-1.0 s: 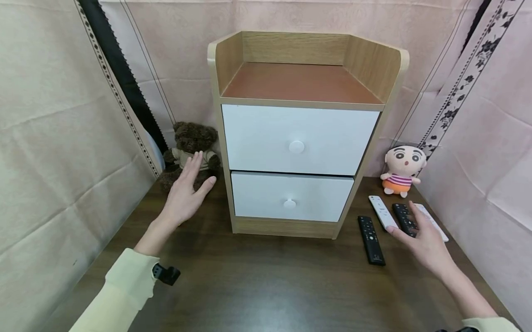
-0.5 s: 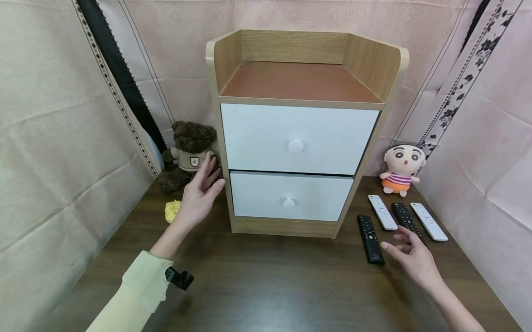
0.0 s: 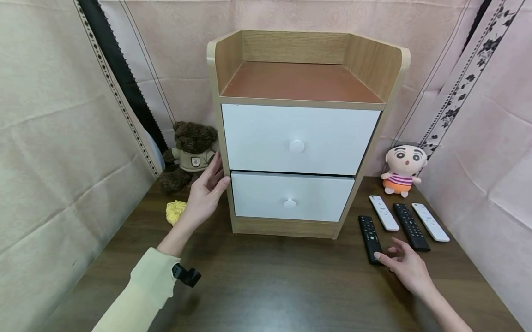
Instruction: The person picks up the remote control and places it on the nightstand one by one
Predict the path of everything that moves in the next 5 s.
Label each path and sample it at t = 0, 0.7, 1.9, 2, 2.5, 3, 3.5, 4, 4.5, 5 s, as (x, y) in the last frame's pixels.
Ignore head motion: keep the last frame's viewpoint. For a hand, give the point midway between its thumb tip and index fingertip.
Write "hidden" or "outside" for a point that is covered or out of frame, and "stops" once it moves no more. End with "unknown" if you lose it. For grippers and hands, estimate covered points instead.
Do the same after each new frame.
black remote control with green button: (371, 240) (371, 239) (375, 238) (376, 238) (382, 238) (395, 221) (408, 206) (416, 190) (422, 173) (415, 157)
right hand: (383, 245) (375, 252) (382, 257) (383, 257) (392, 256) (404, 242) (417, 231) (425, 218) (432, 204) (424, 190)

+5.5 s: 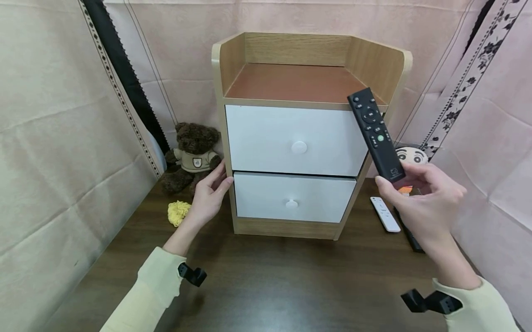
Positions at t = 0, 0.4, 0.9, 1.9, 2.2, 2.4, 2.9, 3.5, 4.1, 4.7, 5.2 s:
black remote control with green button: (376, 135) (341, 109) (310, 79) (264, 69) (259, 72) (257, 72) (254, 76) (250, 78) stops
right hand: (388, 169) (355, 143) (322, 111) (269, 90) (264, 90) (261, 89) (260, 88) (247, 91) (280, 74) (390, 99) (416, 156)

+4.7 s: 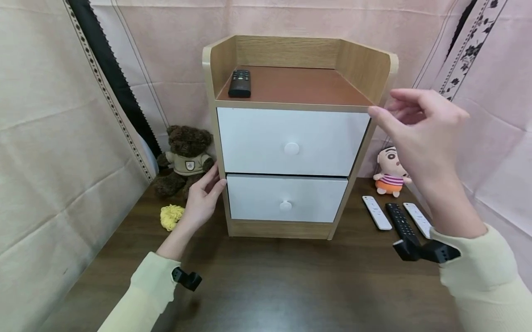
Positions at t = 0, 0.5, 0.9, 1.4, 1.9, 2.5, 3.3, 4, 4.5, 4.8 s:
white remote control: (377, 213) (377, 213) (377, 213) (377, 213) (377, 213) (377, 213) (379, 213) (389, 213) (398, 206) (405, 201)
right hand: (378, 100) (404, 155) (410, 181) (401, 207) (391, 219) (384, 223) (383, 224) (392, 220) (401, 214) (406, 210)

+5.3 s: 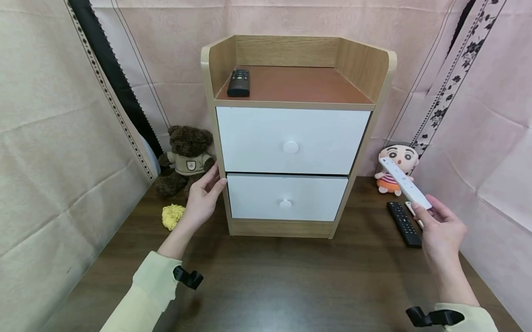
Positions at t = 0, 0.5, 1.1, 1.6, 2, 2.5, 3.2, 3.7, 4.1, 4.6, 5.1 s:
white remote control: (405, 183) (413, 171) (418, 158) (392, 138) (355, 111) (318, 83) (286, 70) (275, 71) (274, 79) (270, 81) (269, 82)
right hand: (416, 198) (426, 190) (433, 182) (413, 163) (377, 135) (334, 98) (291, 78) (275, 76) (273, 79) (268, 86) (263, 88)

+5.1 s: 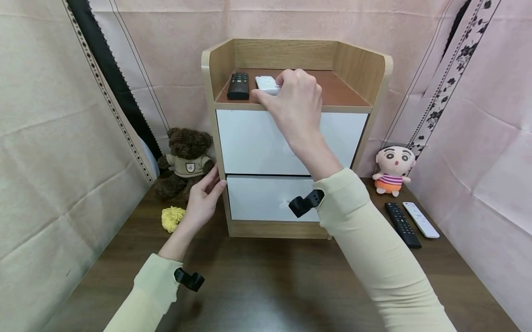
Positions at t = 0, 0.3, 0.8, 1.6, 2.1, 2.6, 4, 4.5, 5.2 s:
right hand: (262, 91) (270, 88) (333, 92) (418, 172) (417, 215) (415, 234) (408, 237) (410, 240) (416, 239)

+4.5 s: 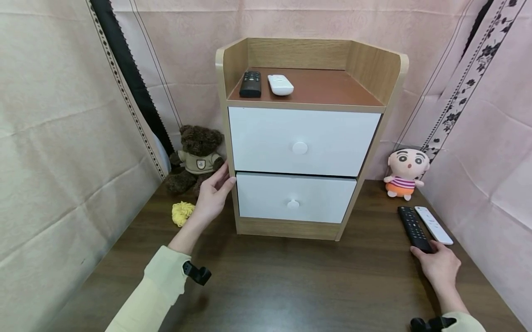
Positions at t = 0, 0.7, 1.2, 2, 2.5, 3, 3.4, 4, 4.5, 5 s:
long black remote control: (415, 230) (418, 231) (422, 231) (430, 213) (438, 204) (444, 191) (438, 178) (415, 155) (377, 113) (345, 81)
right hand: (421, 244) (427, 245) (436, 244) (446, 230) (459, 225) (469, 214) (464, 202) (441, 180) (404, 142) (364, 101)

